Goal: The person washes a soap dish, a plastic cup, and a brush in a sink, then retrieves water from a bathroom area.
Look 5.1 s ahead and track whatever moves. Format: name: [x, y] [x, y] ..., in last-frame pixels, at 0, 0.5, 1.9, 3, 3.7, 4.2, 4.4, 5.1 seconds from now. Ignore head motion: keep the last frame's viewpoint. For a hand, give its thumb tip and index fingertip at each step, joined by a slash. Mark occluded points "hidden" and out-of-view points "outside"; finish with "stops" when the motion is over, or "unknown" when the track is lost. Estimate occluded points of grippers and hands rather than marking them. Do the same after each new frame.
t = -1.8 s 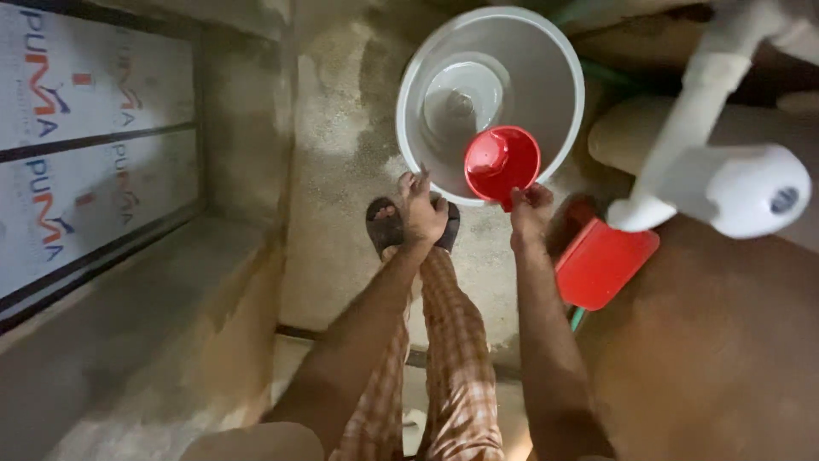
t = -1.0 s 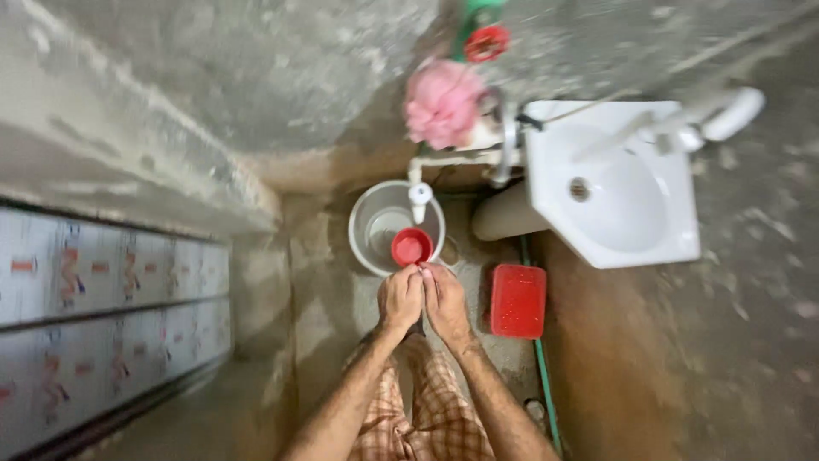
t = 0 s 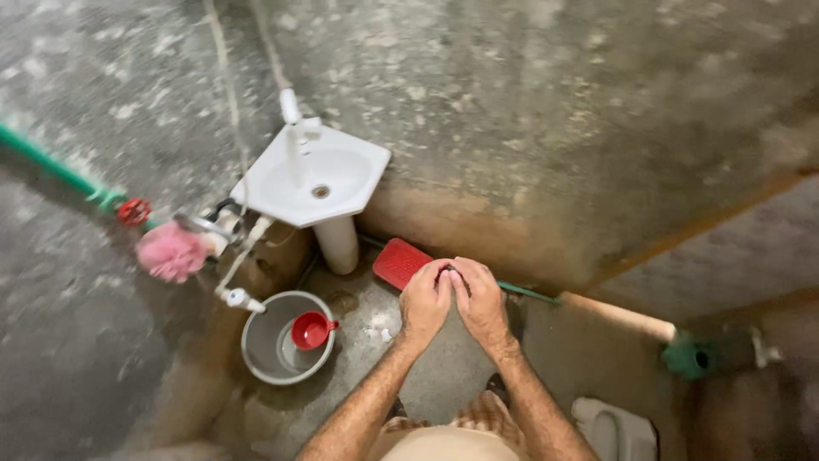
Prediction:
yellow-framed door with printed white panels: [723, 256] [723, 256] [730, 126] [794, 232] stops
left hand: [444, 272]/[445, 261] [613, 382]/[610, 363] [666, 209]/[661, 204] [722, 189]/[715, 189] [720, 118]/[712, 121] [676, 65]/[667, 69] [659, 38]/[651, 42] outside
right hand: [454, 275]/[456, 262] [628, 385]/[626, 365] [787, 219]/[775, 200] [744, 186]/[734, 185] [734, 114]/[721, 118] [673, 69]/[665, 73] [655, 37]/[649, 42] outside

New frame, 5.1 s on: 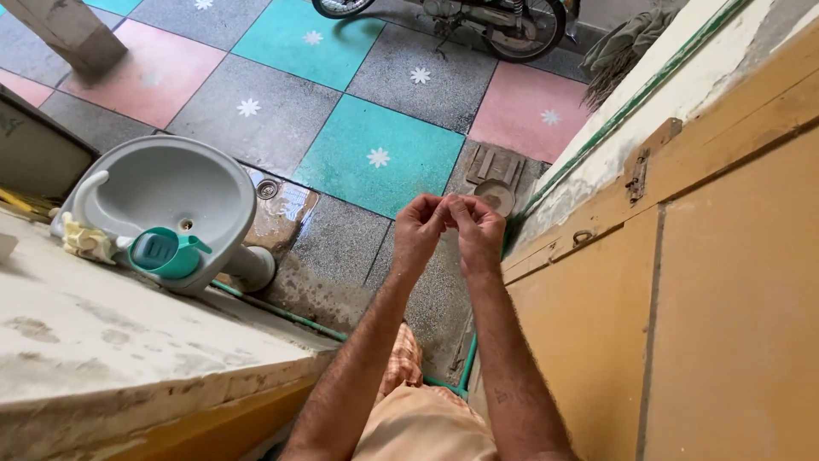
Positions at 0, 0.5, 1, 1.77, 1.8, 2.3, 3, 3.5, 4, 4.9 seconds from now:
left hand: [447, 200]/[449, 206] [422, 120]/[423, 127] [358, 75]/[359, 79] [250, 50]/[248, 54] [245, 52]/[244, 57] [185, 35]/[188, 38] [164, 122]/[177, 121] [150, 157]/[156, 161] [117, 104]/[118, 109] outside
right hand: [455, 198]/[448, 201] [430, 118]/[424, 123] [362, 70]/[358, 77] [247, 43]/[248, 49] [241, 41]/[242, 48] [179, 27]/[177, 27] [156, 110]/[149, 116] [147, 146]/[143, 153] [112, 98]/[112, 101] outside

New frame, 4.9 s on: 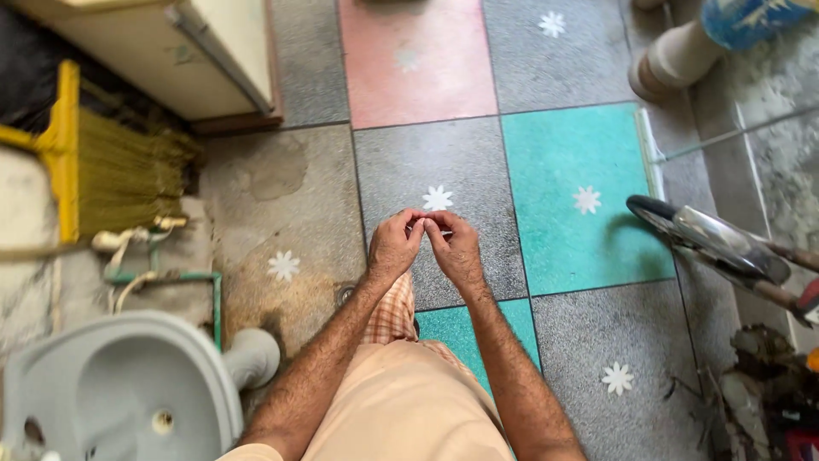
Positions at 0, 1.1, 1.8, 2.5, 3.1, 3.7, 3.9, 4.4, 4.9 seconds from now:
small dark piece of debris: hidden [531, 80] [531, 80] [531, 80] [528, 80] [528, 85] [531, 81] [541, 51] outside
left hand: [423, 220]/[421, 215] outside/[583, 0] [557, 31]/[554, 30] [529, 80]/[525, 78] [527, 80]/[529, 76] [526, 81]/[527, 80] [529, 78]/[529, 77] [542, 50]/[542, 50] outside
right hand: [426, 221]/[426, 216] outside/[590, 3] [581, 25]/[583, 28] [547, 77]/[549, 78] [544, 78]/[547, 80] [541, 81]/[542, 82] [541, 80]/[543, 82] [552, 70]/[553, 72] [592, 19]/[589, 17]

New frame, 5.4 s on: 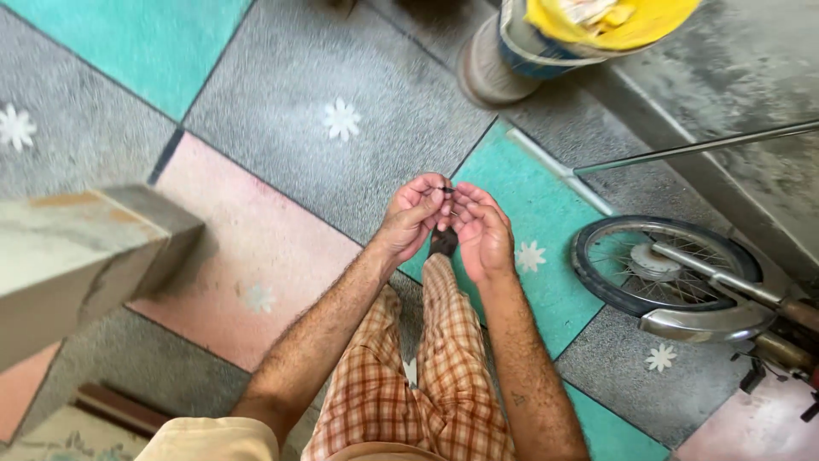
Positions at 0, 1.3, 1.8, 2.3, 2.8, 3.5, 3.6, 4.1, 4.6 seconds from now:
left hand: [437, 190]/[441, 188] outside outside outside [434, 79]/[473, 91] outside outside outside outside
right hand: [475, 205]/[462, 186] [659, 10]/outside [668, 10]/outside outside [567, 6]/[552, 38] outside outside outside outside

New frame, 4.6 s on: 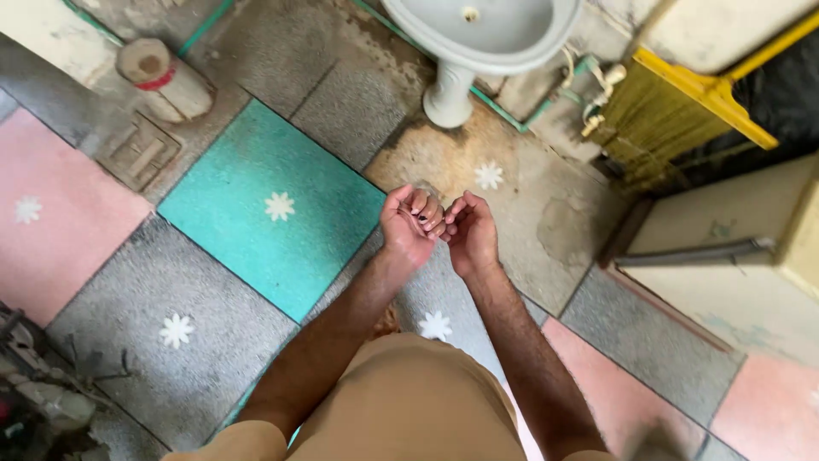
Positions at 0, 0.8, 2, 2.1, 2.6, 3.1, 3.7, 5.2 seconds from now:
left hand: [405, 184]/[411, 211] outside/[408, 11] outside outside outside/[486, 6] [460, 8]/[475, 7] outside outside/[498, 5]
right hand: [469, 195]/[460, 212] [463, 3]/[455, 12] outside outside outside outside/[481, 4] outside outside

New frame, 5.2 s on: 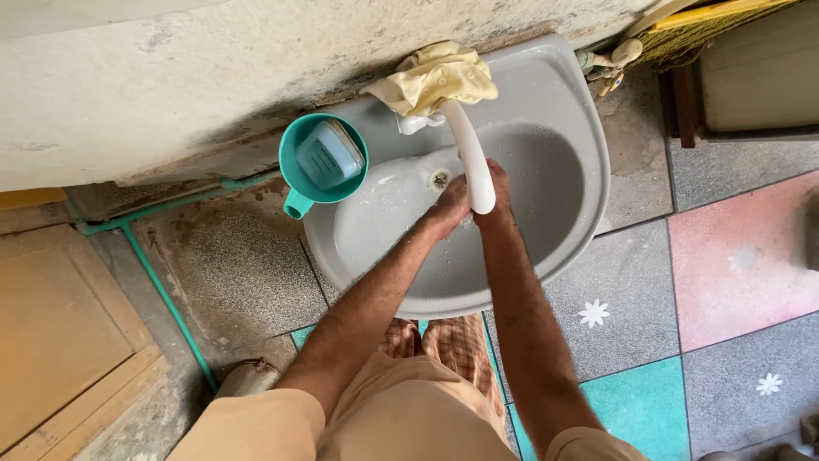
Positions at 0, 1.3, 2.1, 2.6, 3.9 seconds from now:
left hand: [475, 176]/[484, 179] [448, 171]/[459, 172] [429, 158]/[434, 165] [394, 109]/[406, 119] [408, 130]/[385, 115]
right hand: [468, 157]/[462, 153] [425, 152]/[445, 165] [434, 145]/[433, 155] [459, 165]/[451, 166] [463, 161]/[443, 155]

